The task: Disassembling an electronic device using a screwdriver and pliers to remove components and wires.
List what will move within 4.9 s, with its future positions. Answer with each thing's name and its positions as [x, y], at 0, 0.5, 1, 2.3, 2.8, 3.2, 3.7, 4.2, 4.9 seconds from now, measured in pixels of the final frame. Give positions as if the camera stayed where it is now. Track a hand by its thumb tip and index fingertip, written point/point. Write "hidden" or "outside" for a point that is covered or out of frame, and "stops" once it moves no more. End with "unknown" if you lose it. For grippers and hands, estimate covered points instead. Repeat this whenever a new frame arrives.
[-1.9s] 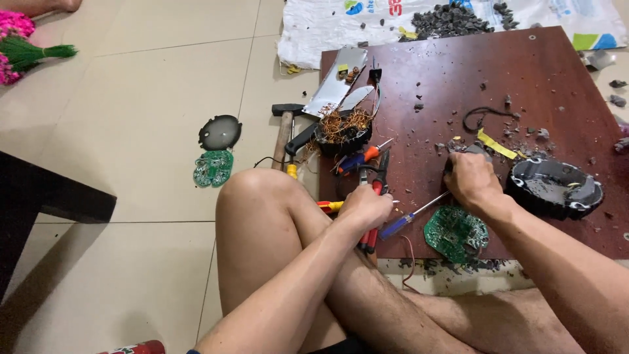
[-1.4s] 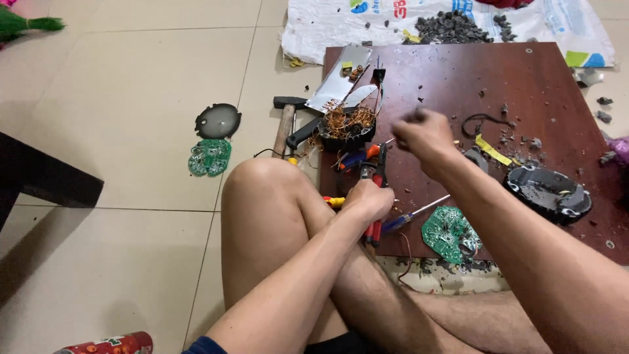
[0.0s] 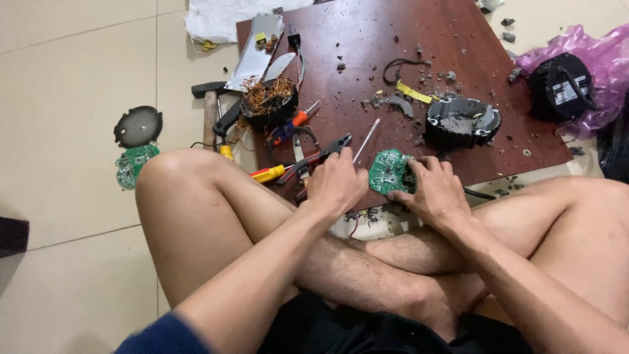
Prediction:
blue-handled screwdriver: [358, 155] [367, 194] [369, 198] [370, 194] [373, 197] [378, 198] [376, 197] [385, 197] hidden
left hand: [358, 175]/[349, 165] [353, 217]/[360, 208] [360, 218]/[366, 203] [354, 222]/[364, 206] [360, 218]/[368, 202] [365, 228]/[371, 211] [369, 214]/[376, 202] [383, 208]/[378, 197] [372, 193]/[370, 198]

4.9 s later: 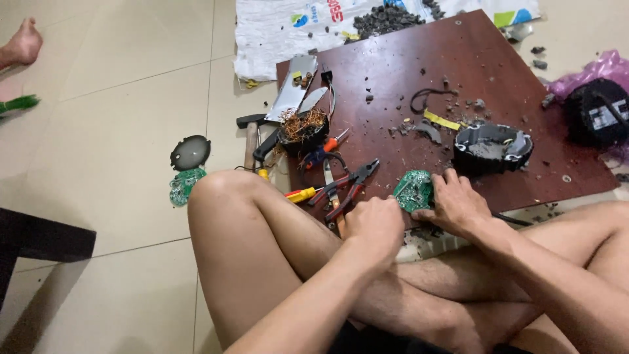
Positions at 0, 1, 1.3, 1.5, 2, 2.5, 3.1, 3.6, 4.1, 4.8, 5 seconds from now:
green circuit board: [416, 192] [414, 186] [396, 171] [403, 180] [412, 179] [410, 181] [404, 182] [414, 210] [419, 199] [420, 194] [419, 193]
blue-handled screwdriver: hidden [395, 200] [371, 195] [389, 205] [395, 204] [393, 206] [391, 208] [380, 190] [384, 203] [387, 199] [389, 198]
left hand: [389, 208]/[387, 214] [379, 217]/[395, 210] [368, 214]/[379, 210] [374, 218]/[390, 217] [380, 221]/[395, 218] [386, 210]/[393, 217] [381, 216]/[389, 208] [373, 201]/[381, 192] [386, 216]/[383, 214] [385, 211]/[395, 207] [384, 210]/[396, 207]
right hand: [416, 214]/[436, 180] [414, 214]/[442, 179] [429, 198]/[441, 184] [423, 199]/[436, 190] [435, 193]/[435, 192] [437, 192]/[436, 189] [430, 189]/[432, 188] [438, 198]/[435, 188] [422, 211]/[433, 174] [422, 204]/[427, 185] [419, 205]/[426, 184]

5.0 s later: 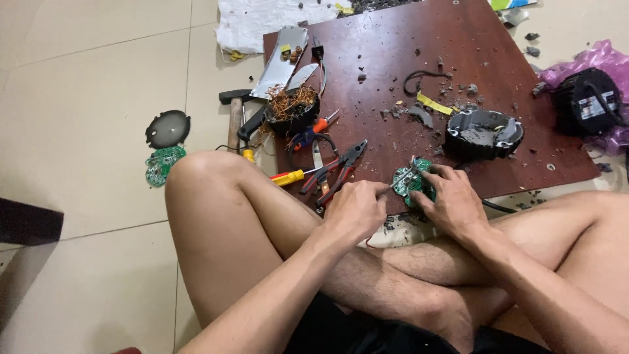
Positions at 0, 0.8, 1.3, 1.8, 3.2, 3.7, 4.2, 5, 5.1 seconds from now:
green circuit board: [416, 183] [415, 182] [429, 179] [421, 183] [419, 183] [411, 165] stops
blue-handled screwdriver: [387, 189] [391, 185] hidden hidden [393, 191] [369, 179] [370, 196] [399, 201] [404, 203]
left hand: [382, 202]/[394, 199] [385, 194]/[398, 191] [413, 181]/[413, 186] [396, 197]/[402, 198] [394, 209]/[393, 194] [359, 188]/[369, 177] [356, 208]/[361, 212] [419, 230]/[404, 227] [421, 232]/[408, 226]
right hand: [416, 196]/[423, 174] [415, 198]/[423, 176] [420, 201]/[427, 179] [411, 203]/[430, 178] [414, 203]/[432, 172] [405, 202]/[413, 185] [411, 193]/[412, 171] stops

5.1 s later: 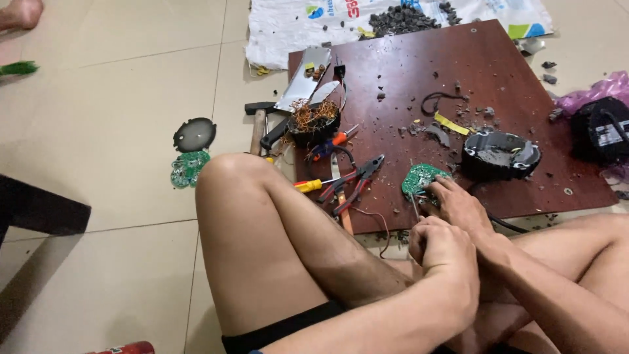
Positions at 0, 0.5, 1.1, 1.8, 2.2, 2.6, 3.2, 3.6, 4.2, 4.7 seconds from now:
green circuit board: [426, 183] [424, 181] [424, 183] [426, 183] [428, 182] [426, 179] [426, 187] [423, 203] [444, 150] [429, 180]
blue-handled screwdriver: [418, 216] [402, 208] [395, 213] [394, 216] [408, 208] [395, 205] [398, 217] [385, 208] [384, 207] [388, 213]
left hand: [434, 245]/[421, 239] [395, 229]/[399, 238] [384, 234]/[394, 221] [390, 218]/[393, 221] [403, 231]/[408, 235] [383, 217]/[392, 208] [391, 229]/[402, 224] [384, 214]/[387, 207] [378, 209]/[379, 200] [392, 223]/[395, 211]
right hand: [425, 209]/[427, 189] [423, 207]/[426, 192] [424, 207]/[425, 194] [425, 207]/[429, 195] [423, 205]/[427, 193] [424, 204]/[427, 191] [418, 208]/[430, 194] [416, 202]/[443, 187] [453, 171]/[453, 152] [421, 199]/[438, 170]

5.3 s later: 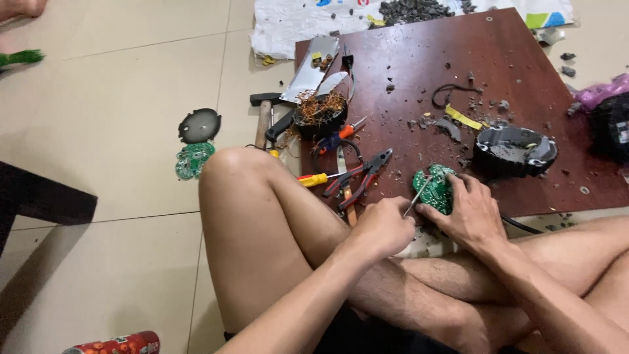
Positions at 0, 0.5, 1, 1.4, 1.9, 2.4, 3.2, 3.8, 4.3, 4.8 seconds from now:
blue-handled screwdriver: [407, 211] [405, 199] [404, 205] [405, 209] [401, 201] [399, 192] [396, 195] [395, 198] [382, 193] [392, 198]
left hand: [408, 225]/[415, 216] [397, 215]/[408, 210] [392, 224]/[404, 220] [394, 229]/[405, 227] [386, 224]/[393, 221] [392, 211]/[402, 199] [390, 215]/[400, 214] [394, 211]/[402, 205] [384, 206]/[388, 198] [390, 216]/[391, 206]
right hand: [423, 209]/[449, 177] [428, 211]/[446, 180] [424, 210]/[442, 181] [424, 216]/[439, 183] [424, 211]/[439, 182] [440, 196]/[445, 181] [457, 198]/[466, 201] [460, 192]/[468, 180] [432, 185]/[434, 183] [434, 186]/[439, 180]

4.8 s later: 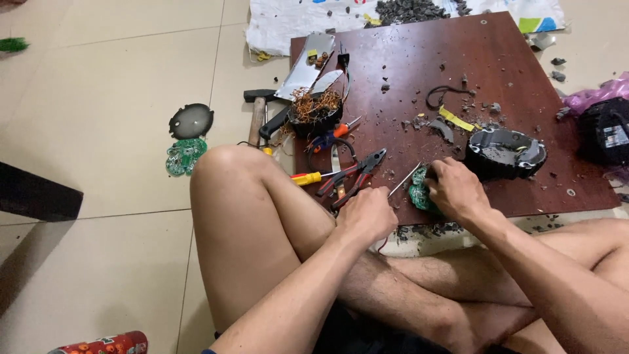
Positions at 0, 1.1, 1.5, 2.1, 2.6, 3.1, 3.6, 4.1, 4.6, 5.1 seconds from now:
green circuit board: [426, 189] [394, 157] [306, 97] [263, 103] [255, 109] [247, 117] stops
blue-handled screwdriver: [391, 194] [389, 200] [389, 200] [432, 198] [439, 193] [425, 202] [420, 199] [422, 203] [416, 198] [414, 199]
round black housing with gray potting and cable: [505, 152] [505, 152] [505, 152] [505, 152] [505, 152] [505, 152] [503, 155] [453, 194] [451, 203] [445, 200]
thin red wire: [384, 242] [384, 242] [399, 242] [400, 250] [406, 246] [414, 241] [426, 232] stops
left hand: [387, 211]/[387, 202] [375, 163]/[371, 163] [300, 108]/[305, 117] [259, 109]/[270, 106] [259, 107]/[266, 109] [424, 212]/[417, 206] [409, 202]/[406, 185] [401, 215]/[410, 213] [392, 208]/[403, 208] [391, 208]/[405, 211]
right hand: [429, 183]/[434, 178] [440, 137]/[425, 150] [391, 211]/[395, 192] [413, 211]/[422, 206] [425, 206]/[430, 200] [422, 212]/[424, 198] [518, 175]/[519, 167] [472, 169]/[472, 160] [458, 179]/[460, 174] [441, 183]/[442, 178]

